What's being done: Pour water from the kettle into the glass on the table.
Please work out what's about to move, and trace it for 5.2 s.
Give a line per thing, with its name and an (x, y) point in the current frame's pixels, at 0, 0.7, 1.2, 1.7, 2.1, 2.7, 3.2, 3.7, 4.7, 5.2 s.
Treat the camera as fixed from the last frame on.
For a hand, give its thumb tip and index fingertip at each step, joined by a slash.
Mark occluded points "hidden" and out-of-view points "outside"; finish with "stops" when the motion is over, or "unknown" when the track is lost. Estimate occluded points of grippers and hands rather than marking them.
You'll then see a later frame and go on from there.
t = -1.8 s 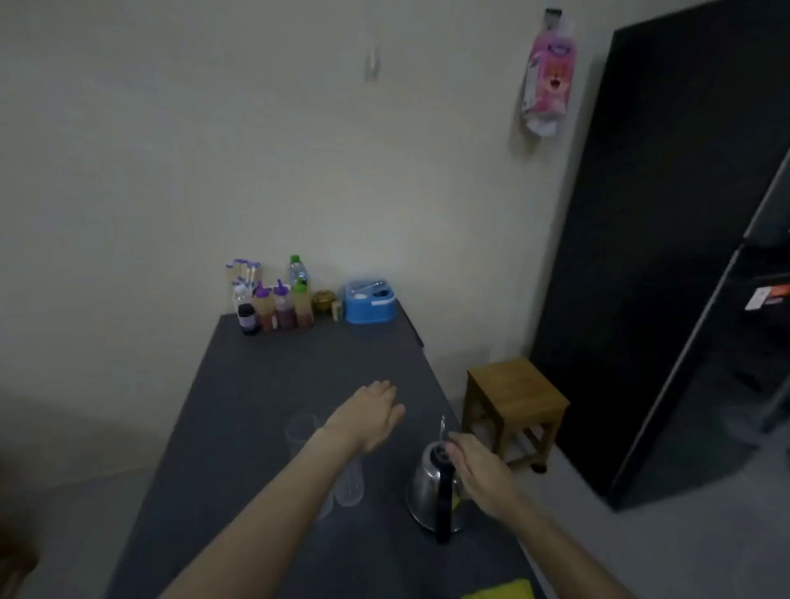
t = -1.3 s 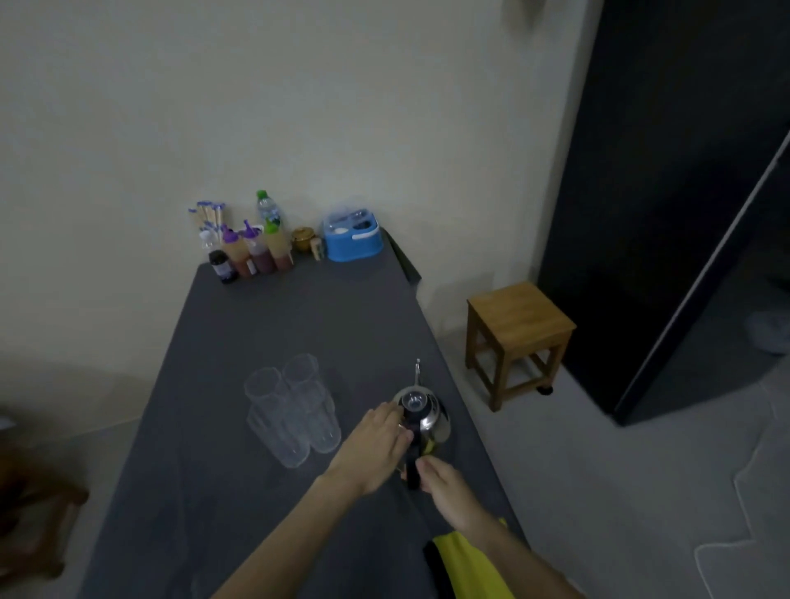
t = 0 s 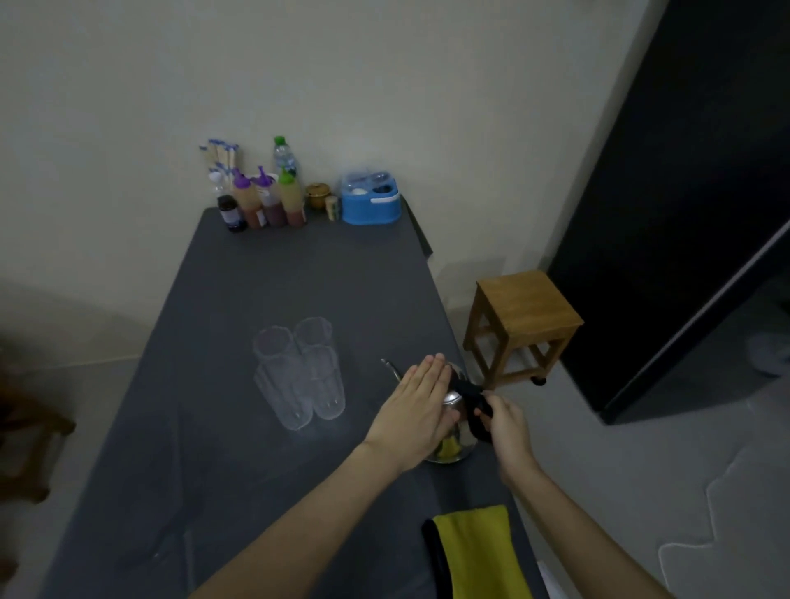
steel kettle with black handle: (452, 420) (429, 370) (430, 356) (434, 347) (434, 344) (431, 341) (433, 340) (435, 339) (437, 340) (420, 348)
left hand: (455, 407)/(444, 362) (405, 361)/(382, 316) (397, 352)/(372, 309) (398, 346)/(369, 305) (395, 343)/(363, 303) (384, 346)/(358, 305) (381, 346)/(356, 307) (383, 345)/(357, 304) (384, 343)/(361, 301) (372, 337)/(357, 296)
right hand: (486, 398)/(469, 396) (430, 326)/(419, 343) (421, 310)/(412, 329) (420, 299)/(419, 326) (416, 296)/(414, 322) (410, 295)/(411, 320) (409, 295)/(409, 321) (411, 293)/(411, 318) (416, 293)/(415, 318) (416, 302)/(405, 321)

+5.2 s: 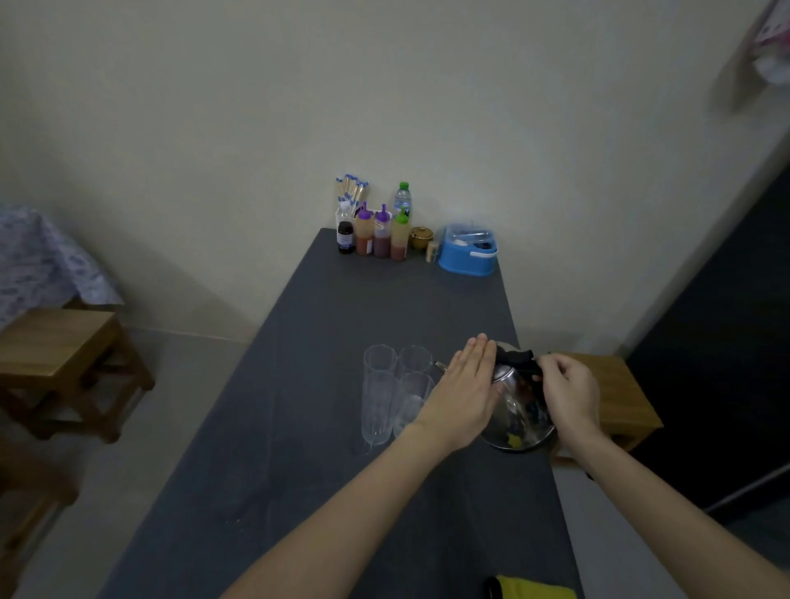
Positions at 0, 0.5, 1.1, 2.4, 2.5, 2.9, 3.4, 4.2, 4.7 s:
steel kettle with black handle: (513, 401) (488, 385) (487, 380) (483, 371) (483, 371) (483, 372) (486, 373) (489, 374) (504, 371)
left hand: (498, 377)/(488, 337) (463, 373)/(447, 331) (467, 368)/(443, 332) (459, 365)/(437, 323) (459, 365)/(436, 324) (457, 367)/(437, 326) (461, 366)/(440, 325) (463, 368)/(443, 325) (484, 350)/(473, 312)
right hand: (541, 357)/(527, 372) (499, 336)/(496, 360) (492, 330)/(489, 353) (488, 320)/(485, 341) (486, 319)/(483, 341) (485, 321)/(483, 343) (490, 321)/(487, 342) (494, 325)/(495, 349) (526, 325)/(513, 341)

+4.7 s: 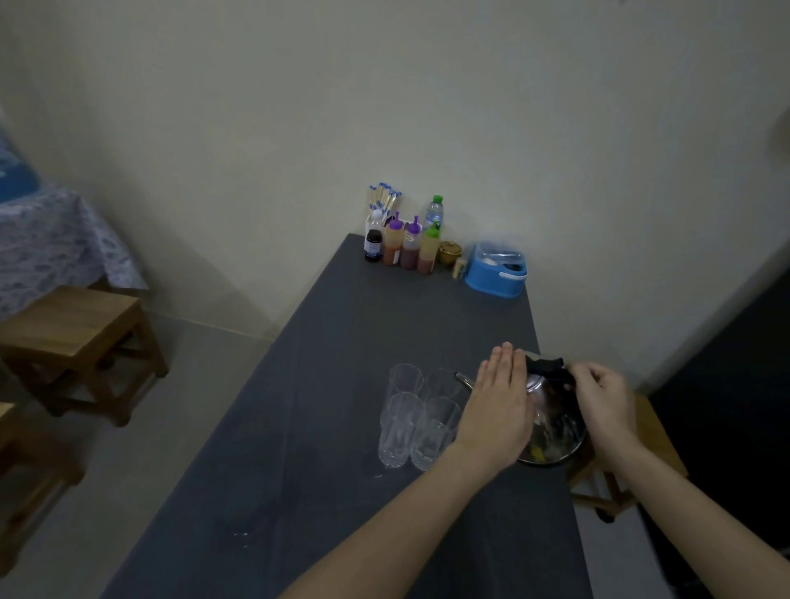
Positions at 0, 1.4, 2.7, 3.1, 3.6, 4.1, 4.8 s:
steel kettle with black handle: (544, 413) (549, 379) (541, 375) (540, 378) (540, 385) (508, 358) (489, 350)
left hand: (525, 388)/(516, 345) (524, 369)/(503, 331) (518, 371)/(493, 331) (517, 371)/(494, 332) (528, 364)/(512, 326) (488, 350)/(464, 314) (470, 355)/(438, 321)
right hand: (571, 365)/(556, 381) (552, 328)/(556, 353) (538, 325)/(541, 346) (542, 329)/(544, 352) (562, 341)/(553, 360) (510, 310)/(509, 329) (479, 302)/(487, 321)

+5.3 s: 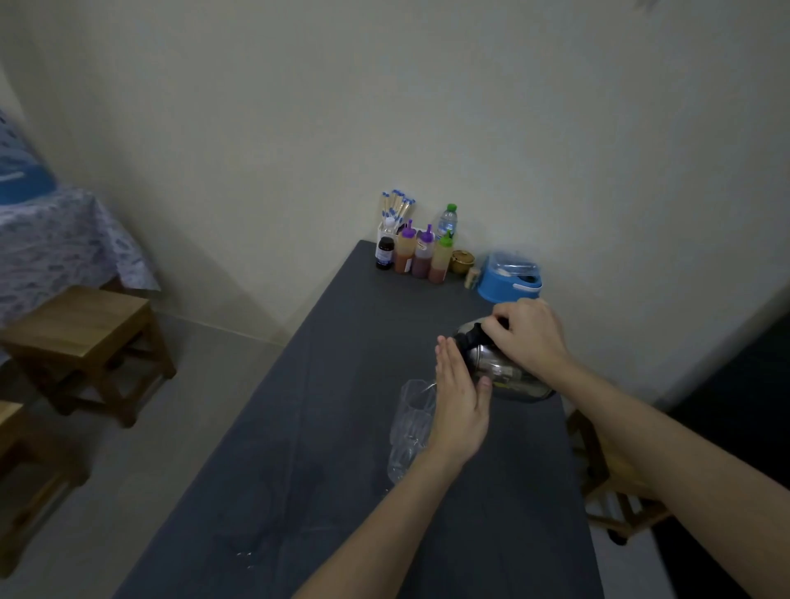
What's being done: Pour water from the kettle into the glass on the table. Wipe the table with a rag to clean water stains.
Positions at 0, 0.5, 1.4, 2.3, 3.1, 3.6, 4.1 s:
steel kettle with black handle: (501, 363) (499, 362) (493, 359) (498, 363) (554, 508) (557, 540) (549, 534)
left hand: (484, 374)/(449, 337) (481, 374)/(444, 338) (475, 377)/(438, 339) (480, 377)/(448, 335) (589, 499)/(596, 454) (596, 545)/(599, 504) outside
right hand: (488, 316)/(497, 335) (483, 314)/(494, 333) (473, 313)/(486, 333) (490, 316)/(500, 335) (627, 505)/(612, 515) (630, 558)/(621, 562) outside

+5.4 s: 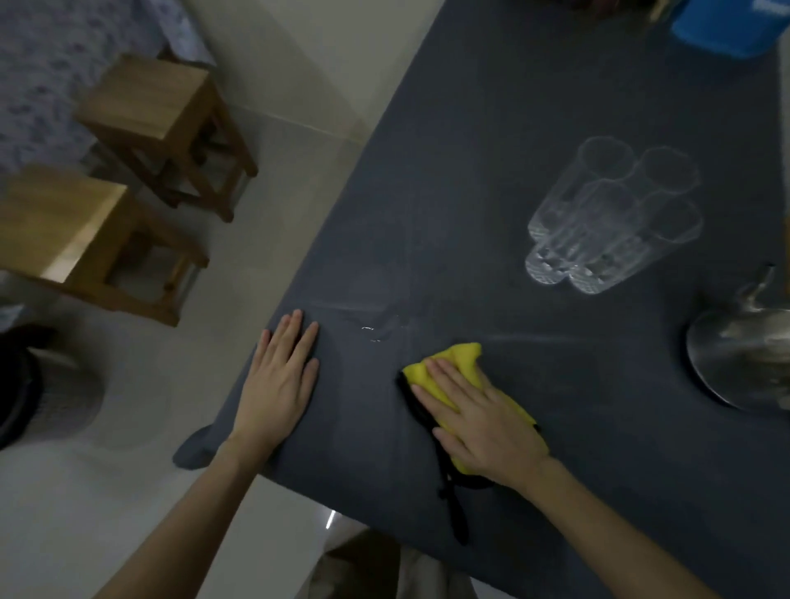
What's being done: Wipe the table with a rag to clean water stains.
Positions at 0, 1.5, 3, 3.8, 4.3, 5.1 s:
yellow rag with black trim: (463, 408) (353, 252) (353, 292) (433, 249) (380, 197) (453, 299)
left hand: (316, 356)/(311, 322) (298, 355)/(297, 319) (298, 354)/(299, 323) (298, 344)/(297, 322) (296, 348)/(299, 320) (297, 354)/(298, 321)
right hand: (435, 425)/(422, 379) (350, 253)/(347, 233) (344, 300)/(338, 279) (436, 254)/(428, 235) (383, 187)/(393, 168) (468, 313)/(463, 277)

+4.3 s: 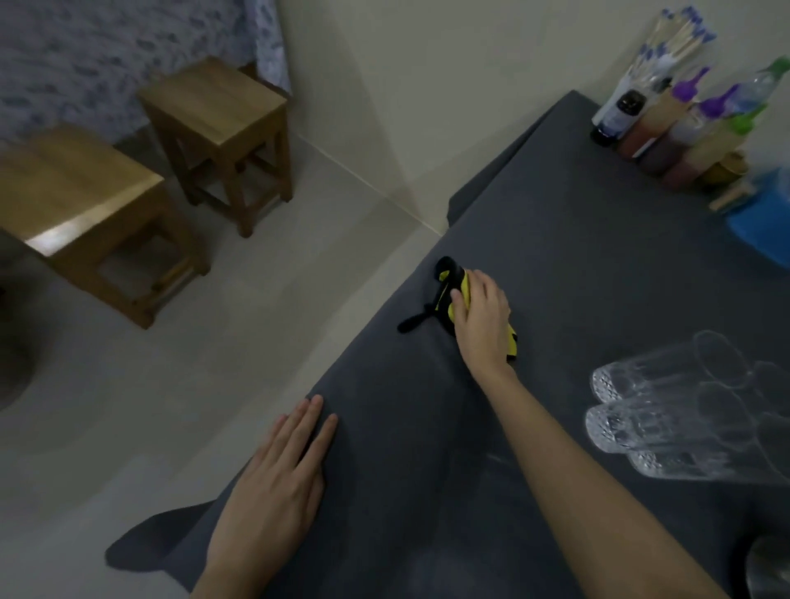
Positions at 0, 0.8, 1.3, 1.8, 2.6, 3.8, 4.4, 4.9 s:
yellow rag with black trim: (470, 315) (516, 454) (504, 321) (388, 396) (490, 306) (477, 319) (442, 447) (505, 321)
right hand: (457, 290)/(469, 273) (513, 458)/(520, 418) (506, 299)/(515, 292) (373, 390)/(365, 374) (492, 299)/(499, 284) (473, 309)/(477, 294) (453, 464)/(438, 433) (510, 322)/(518, 311)

